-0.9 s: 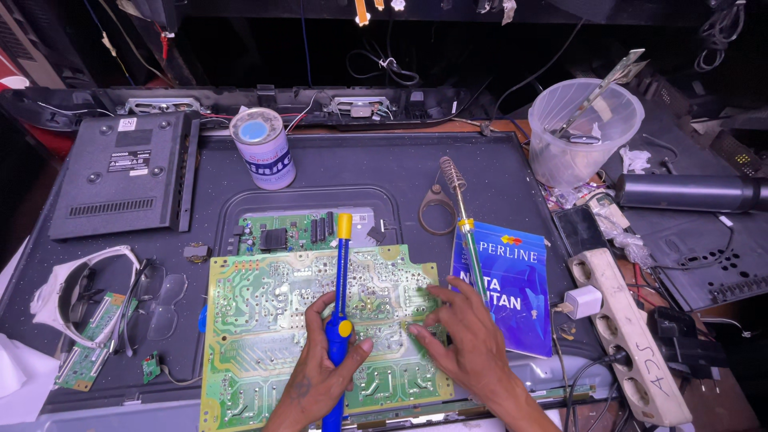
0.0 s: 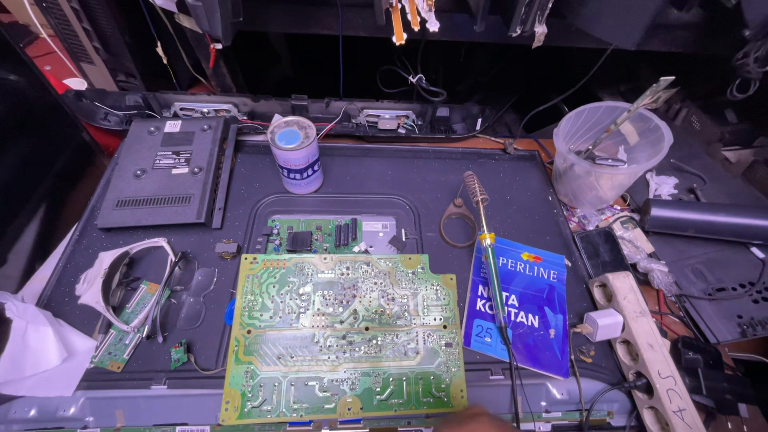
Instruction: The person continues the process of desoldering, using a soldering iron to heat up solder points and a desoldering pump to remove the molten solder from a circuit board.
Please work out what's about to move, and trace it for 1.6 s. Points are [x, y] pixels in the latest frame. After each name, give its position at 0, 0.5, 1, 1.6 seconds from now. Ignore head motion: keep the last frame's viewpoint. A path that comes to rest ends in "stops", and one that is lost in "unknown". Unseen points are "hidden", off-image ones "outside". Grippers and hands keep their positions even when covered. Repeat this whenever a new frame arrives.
soldering iron with yellow collar: [490, 251] [490, 251] [488, 248] [505, 342]

